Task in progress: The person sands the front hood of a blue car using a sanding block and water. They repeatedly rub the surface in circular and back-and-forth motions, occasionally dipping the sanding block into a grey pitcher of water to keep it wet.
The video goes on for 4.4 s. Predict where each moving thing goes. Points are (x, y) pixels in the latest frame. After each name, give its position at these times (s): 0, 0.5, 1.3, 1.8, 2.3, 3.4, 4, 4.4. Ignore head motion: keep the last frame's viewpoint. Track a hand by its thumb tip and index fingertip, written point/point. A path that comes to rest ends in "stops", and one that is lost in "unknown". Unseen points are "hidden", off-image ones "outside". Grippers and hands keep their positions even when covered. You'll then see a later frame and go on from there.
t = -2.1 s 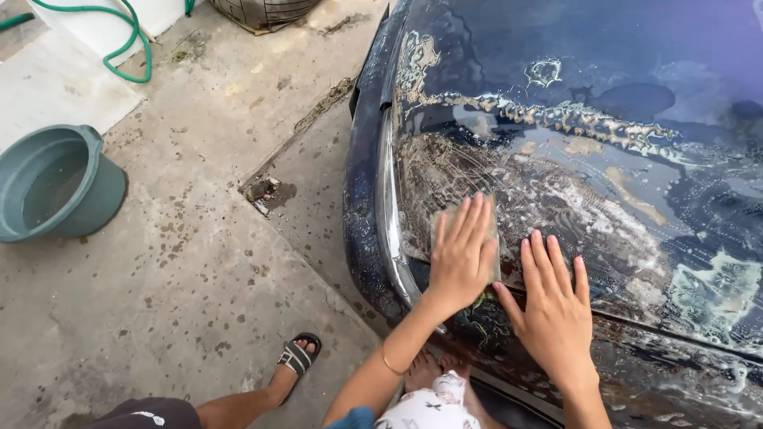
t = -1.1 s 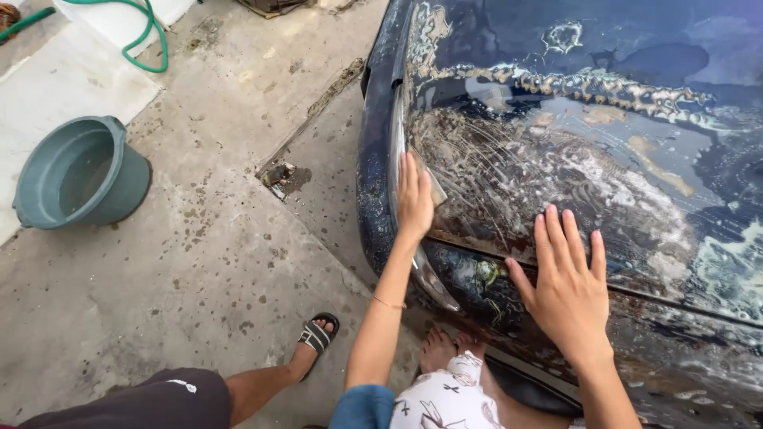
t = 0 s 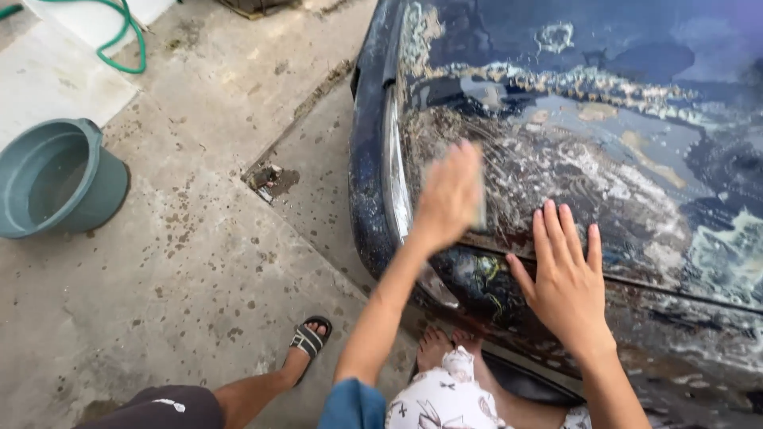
beige sandpaper sheet: (457, 194) (439, 166) (431, 175) (428, 177) (450, 204) (444, 187) (421, 154) (442, 176)
left hand: (478, 184)/(473, 149) (451, 159)/(442, 134) (437, 172)/(422, 147) (433, 165)/(417, 143) (460, 193)/(450, 162) (457, 174)/(449, 145) (430, 140)/(417, 120) (453, 162)/(454, 155)

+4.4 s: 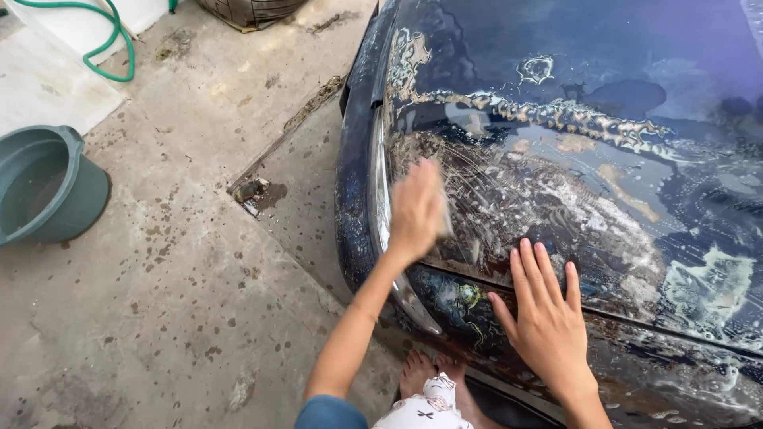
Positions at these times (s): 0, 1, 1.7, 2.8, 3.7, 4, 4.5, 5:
beige sandpaper sheet: (427, 203) (427, 190) (427, 180) (425, 187) (416, 204) (450, 233) (437, 189) (433, 171)
left hand: (437, 189)/(438, 182) (441, 182)/(431, 156) (446, 176)/(441, 147) (436, 186)/(432, 158) (426, 197)/(414, 171) (468, 223)/(468, 210) (454, 192)/(458, 176) (453, 171)/(444, 141)
right hand: (491, 298)/(515, 252) (489, 300)/(513, 251) (489, 302)/(514, 252) (489, 297)/(514, 251) (490, 305)/(514, 257) (492, 310)/(517, 258) (493, 317)/(515, 265) (495, 317)/(513, 264)

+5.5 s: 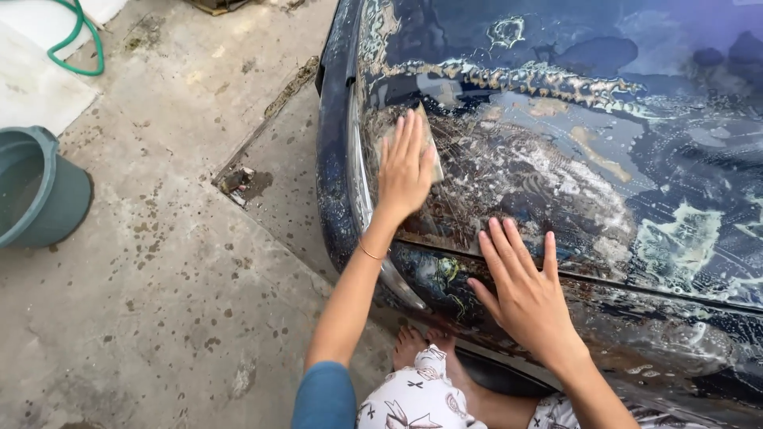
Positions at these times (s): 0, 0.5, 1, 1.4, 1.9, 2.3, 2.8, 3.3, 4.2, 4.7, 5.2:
beige sandpaper sheet: (414, 148) (432, 174) (485, 216) (471, 202) (440, 184) (433, 206) (412, 207) (405, 199) (432, 175) (486, 194) (405, 160)
left hand: (434, 149)/(424, 117) (454, 168)/(456, 138) (505, 213)/(514, 185) (479, 183)/(491, 175) (459, 180)/(455, 144) (445, 190)/(449, 169) (427, 197)/(417, 163) (414, 191)/(411, 168) (452, 177)/(441, 143) (511, 197)/(502, 158) (414, 154)/(393, 131)
right hand: (471, 285)/(481, 233) (473, 300)/(478, 243) (529, 295)/(543, 241) (527, 303)/(542, 244) (519, 297)/(543, 240) (496, 282)/(532, 233) (493, 274)/(526, 226) (493, 278)/(526, 228) (497, 287)/(523, 235) (507, 301)/(532, 251) (505, 304)/(527, 251)

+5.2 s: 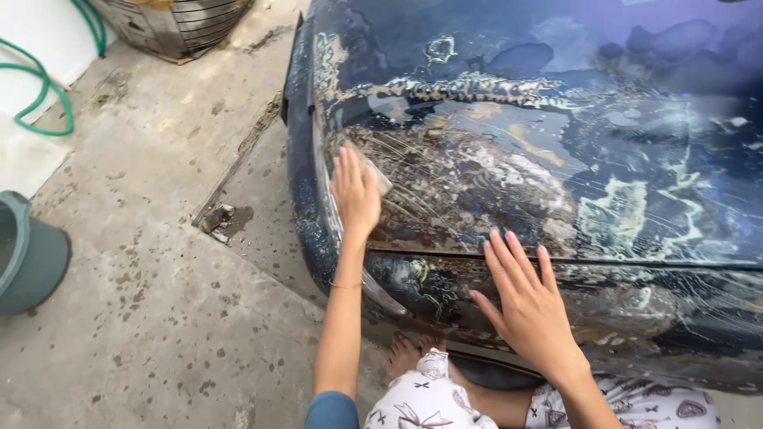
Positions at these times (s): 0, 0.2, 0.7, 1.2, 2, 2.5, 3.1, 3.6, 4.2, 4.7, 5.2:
beige sandpaper sheet: (365, 174) (384, 205) (378, 214) (396, 208) (427, 220) (490, 230) (591, 251) (458, 218) (416, 207) (399, 192) (379, 201)
left hand: (371, 167)/(351, 148) (394, 196)/(379, 167) (388, 207)/(377, 177) (411, 203)/(400, 169) (456, 231)/(447, 183) (529, 248)/(529, 198) (632, 281)/(649, 230) (478, 223)/(459, 181) (435, 209)/(414, 174) (412, 187)/(392, 158) (390, 197)/(367, 173)
right hand: (473, 295)/(484, 243) (465, 292)/(479, 238) (456, 291)/(475, 235) (459, 294)/(473, 237) (470, 293)/(476, 242) (597, 271)/(630, 248) outside (541, 273)/(562, 239) (518, 266)/(531, 232) stops

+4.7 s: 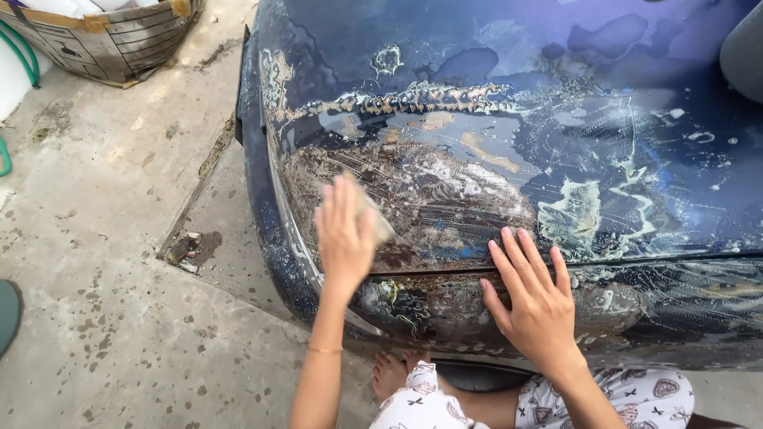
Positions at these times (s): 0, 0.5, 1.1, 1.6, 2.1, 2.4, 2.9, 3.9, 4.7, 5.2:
beige sandpaper sheet: (356, 214) (338, 225) (332, 210) (375, 227) (399, 230) (498, 117) (454, 92) (499, 29) (474, 47) outside
grey plastic pitcher with long handle: (744, 57) (744, 57) (744, 57) (744, 57) (744, 57) (744, 57) outside (510, 67) (500, 50) (500, 50)
left hand: (369, 209)/(346, 180) (349, 221)/(323, 197) (341, 201)/(322, 175) (397, 225)/(383, 184) (416, 184)/(406, 176) (523, 66)/(521, 70) (439, 33)/(446, 34) outside (444, 42)/(474, 33) outside
right hand: (483, 279)/(491, 243) (483, 281)/(492, 244) (483, 279)/(490, 242) (525, 237)/(543, 178) (630, 156)/(617, 128) outside outside/(758, 6) (565, 65)/(543, 108) (491, 81)/(483, 69) unknown

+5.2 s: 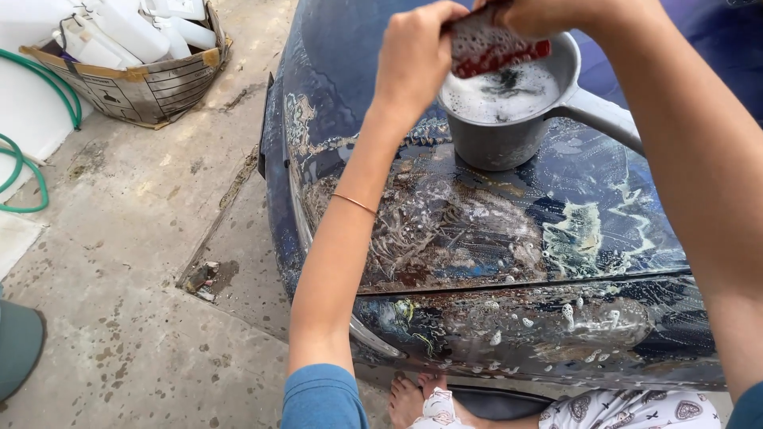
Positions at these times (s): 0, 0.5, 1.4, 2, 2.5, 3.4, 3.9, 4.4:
beige sandpaper sheet: (492, 43) (374, 77) (429, 243) (351, 197) (368, 224) (377, 205) (390, 192) (412, 216)
left hand: (442, 29)/(464, 7) (320, 59)/(336, 46) (436, 253)/(423, 224) (370, 191)/(342, 172) (380, 215)/(393, 239) (384, 195)/(400, 217) (409, 188)/(382, 163) (432, 231)/(418, 186)

